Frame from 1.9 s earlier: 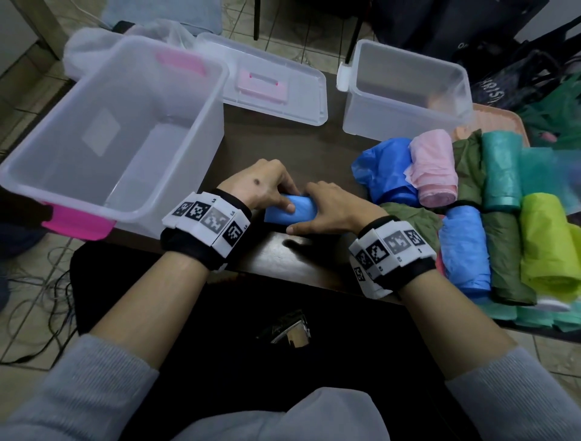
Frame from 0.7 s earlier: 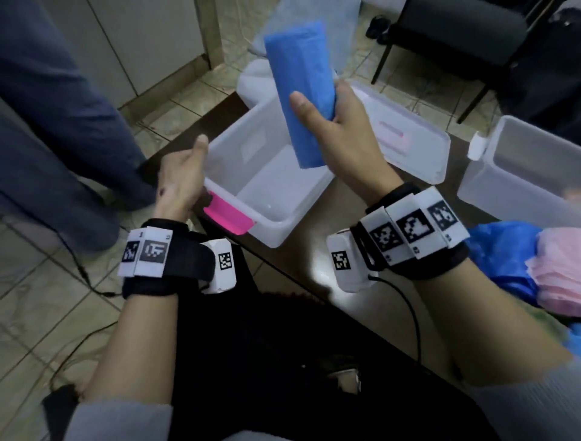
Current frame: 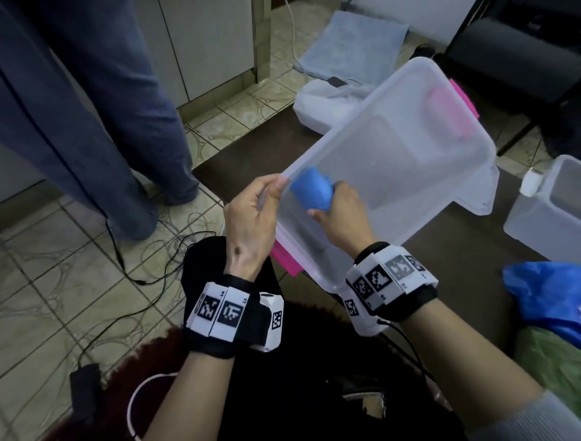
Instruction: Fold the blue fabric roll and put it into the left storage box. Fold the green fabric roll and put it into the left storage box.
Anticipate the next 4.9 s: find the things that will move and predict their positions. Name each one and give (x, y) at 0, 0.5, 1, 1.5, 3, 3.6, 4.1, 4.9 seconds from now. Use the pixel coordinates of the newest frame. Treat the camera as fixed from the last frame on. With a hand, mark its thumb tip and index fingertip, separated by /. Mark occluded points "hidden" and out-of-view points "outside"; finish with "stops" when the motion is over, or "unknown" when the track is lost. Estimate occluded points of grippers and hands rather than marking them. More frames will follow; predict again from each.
light blue fabric roll: (313, 191) (308, 221) (314, 217) stops
olive green fabric roll: (552, 364) (552, 364) (552, 364) (552, 364) (491, 325) (498, 313) (467, 298) (465, 297)
large clear storage box with pink latches: (381, 173) (381, 174) (358, 167) (344, 176) (339, 175) stops
left hand: (281, 174)/(286, 175) (281, 177)/(286, 175) (274, 167)/(280, 164) (280, 152)/(280, 161) (445, 311)/(434, 264) (455, 355)/(483, 279) (448, 229)/(443, 230) (472, 222)/(466, 210)
right hand: (308, 208)/(328, 193) (296, 218)/(306, 220) (390, 156)/(399, 122) (384, 195)/(379, 196) (472, 324)/(514, 308) (536, 292)/(518, 275) (535, 302)/(514, 321) (452, 335)/(445, 283)

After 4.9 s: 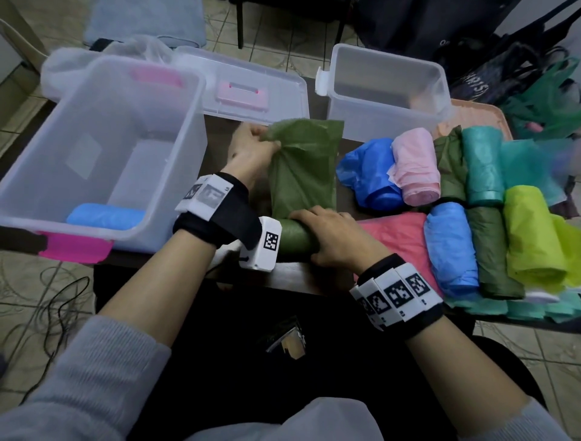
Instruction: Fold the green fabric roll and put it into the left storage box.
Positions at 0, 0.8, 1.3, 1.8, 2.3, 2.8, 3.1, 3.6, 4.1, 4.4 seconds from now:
olive green fabric roll: (300, 214) (285, 227) (286, 233) (293, 223) (289, 210) (292, 196) (292, 198) (288, 220) (287, 211) (293, 206)
left hand: (279, 142)/(270, 133) (302, 199)/(310, 176) (296, 201)/(304, 164) (284, 240)/(293, 205) (280, 235)/(291, 203) (282, 226)/(285, 191) (275, 221)/(285, 190) (274, 256)/(283, 219) (282, 236)/(286, 194) (287, 220)/(290, 192)
right hand: (309, 251)/(287, 209) (298, 254)/(282, 213) (294, 260)/(291, 227) (297, 239)/(300, 216) (304, 220)/(301, 196) (309, 226)/(304, 190) (300, 234)/(304, 198) (293, 250)/(297, 208) (308, 225)/(302, 219) (303, 217)/(301, 201)

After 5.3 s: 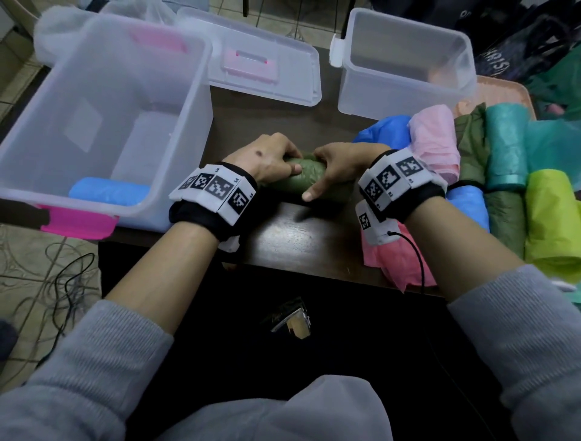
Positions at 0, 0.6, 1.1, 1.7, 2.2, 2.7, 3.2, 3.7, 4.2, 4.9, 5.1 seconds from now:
olive green fabric roll: (306, 177) (298, 178) (244, 111) (65, 55) (126, 160) stops
large clear storage box with pink latches: (113, 125) (113, 125) (113, 125) (111, 136) (137, 104) (141, 104) (141, 103) (123, 109) (139, 121) (124, 122) (124, 122)
left hand: (300, 165)/(303, 157) (298, 152)/(290, 129) (67, 38)/(62, 3) outside/(19, 141) outside/(20, 148) (1, 140)/(25, 143) (3, 138)/(25, 139) outside/(22, 130) (19, 113)/(36, 121) (301, 107)/(290, 94) (333, 180)/(316, 163)
right hand: (299, 199)/(308, 178) (291, 192)/(307, 166) (240, 106)/(252, 110) (76, 86)/(113, 56) (109, 162)/(145, 152) (121, 155)/(138, 131) (119, 160)/(132, 151) (173, 77)/(172, 20) (191, 107)/(183, 116) (306, 104)/(317, 95) (394, 112)/(395, 98)

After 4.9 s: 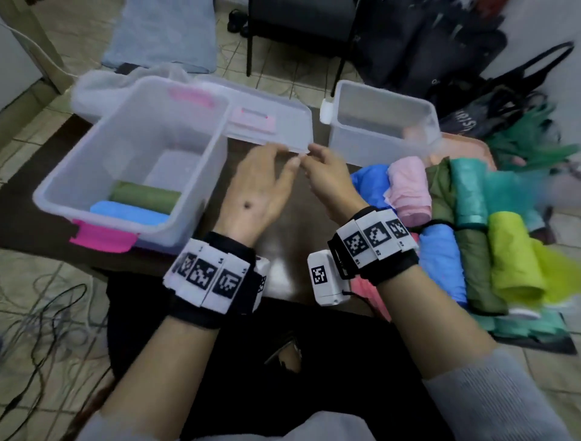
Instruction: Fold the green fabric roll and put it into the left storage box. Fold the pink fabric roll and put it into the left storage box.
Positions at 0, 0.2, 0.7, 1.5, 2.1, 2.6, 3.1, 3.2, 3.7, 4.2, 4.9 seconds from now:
light pink fabric roll: (409, 191) (409, 191) (398, 188) (327, 184) (301, 218) (301, 211) (290, 211) (288, 215) (284, 223) (288, 229) (297, 218)
dark blue fabric roll: (371, 185) (371, 185) (371, 185) (371, 185) (357, 181) (360, 185) (370, 192) stops
left hand: (295, 156)/(286, 145) (323, 216)/(308, 201) (318, 250)/(301, 213) (297, 243)/(283, 206) (262, 227)/(288, 191) (278, 172)/(271, 181) (284, 195)/(292, 187) (283, 196)/(293, 189) (296, 200)/(301, 189) (291, 205)/(299, 191) (297, 216)/(294, 208)
right hand: (299, 153)/(308, 145) (372, 161)/(372, 150) (396, 191)/(416, 182) (327, 183)/(336, 183) (338, 187)/(339, 168) (364, 195)/(357, 178) (301, 235)/(288, 205) (302, 238)/(290, 210) (295, 243)/(281, 214) (294, 253)/(293, 228) (292, 231)/(299, 217)

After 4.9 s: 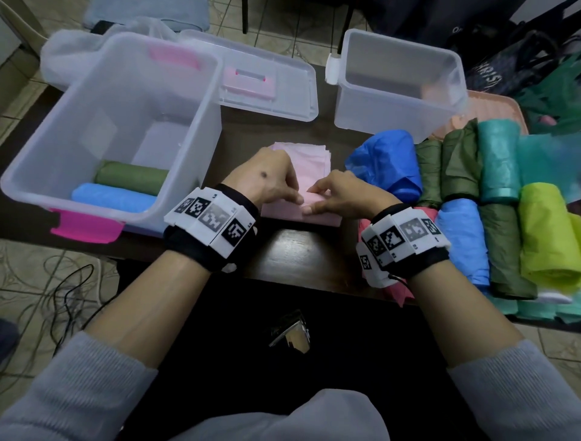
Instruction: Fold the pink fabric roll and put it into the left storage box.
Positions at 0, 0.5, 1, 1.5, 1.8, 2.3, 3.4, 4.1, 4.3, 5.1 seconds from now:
light pink fabric roll: (302, 195) (296, 189) (301, 180) (300, 209) (297, 208) (301, 204) (283, 184) (98, 74) (87, 70) (158, 141)
large clear storage box with pink latches: (123, 136) (123, 136) (123, 136) (123, 136) (123, 136) (123, 136) (123, 136) (117, 145) (145, 130) (169, 124)
left hand: (302, 194)/(298, 185) (290, 208)/(296, 184) (288, 189)/(293, 167) (288, 233)/(288, 200) (290, 228)/(289, 195) (293, 202)/(293, 187) (250, 78)/(258, 58) (23, 150)/(41, 159) (22, 144)/(42, 153) (46, 135)/(59, 149)
right hand: (296, 211)/(304, 193) (296, 200)/(303, 180) (307, 190)/(300, 174) (303, 218)/(298, 194) (299, 229)/(299, 197) (293, 216)/(301, 195) (277, 175)/(286, 174) (105, 52)/(137, 83) (110, 84)/(147, 62) (160, 135)/(182, 137)

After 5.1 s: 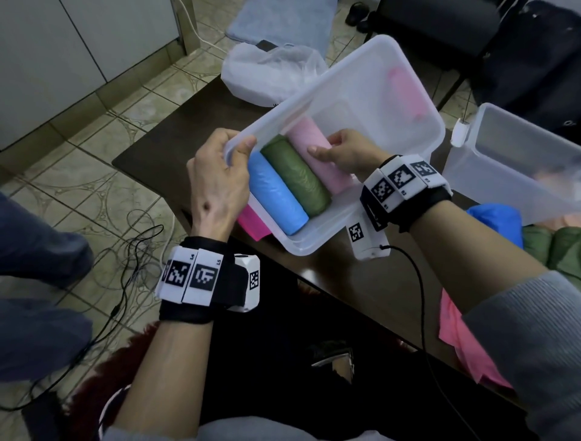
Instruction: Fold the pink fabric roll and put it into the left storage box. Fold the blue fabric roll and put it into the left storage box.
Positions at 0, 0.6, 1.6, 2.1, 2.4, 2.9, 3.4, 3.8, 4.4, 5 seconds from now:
light pink fabric roll: (319, 156) (308, 162) stops
dark blue fabric roll: (497, 223) (497, 223) (497, 223) (497, 223) (498, 239) (458, 240) (437, 253) (430, 270) (429, 268) (419, 264)
large clear storage box with pink latches: (331, 145) (327, 143) (296, 147) stops
left hand: (249, 129)/(245, 139) (245, 128)/(242, 138) (228, 122)/(204, 115) (447, 236)/(427, 195) (422, 277)/(400, 236) (417, 286)/(398, 242) (367, 237)/(357, 214) (400, 220)/(391, 206) (437, 232)/(440, 214) (419, 239)/(385, 226)
right hand: (304, 148)/(316, 154) (322, 110)/(326, 95) (383, 144)/(401, 133) (519, 240)/(537, 241) (502, 236)/(508, 241) (433, 246)/(463, 225) (409, 266)/(417, 228) (409, 287)/(408, 251) (402, 303)/(403, 269) (393, 309)/(395, 262)

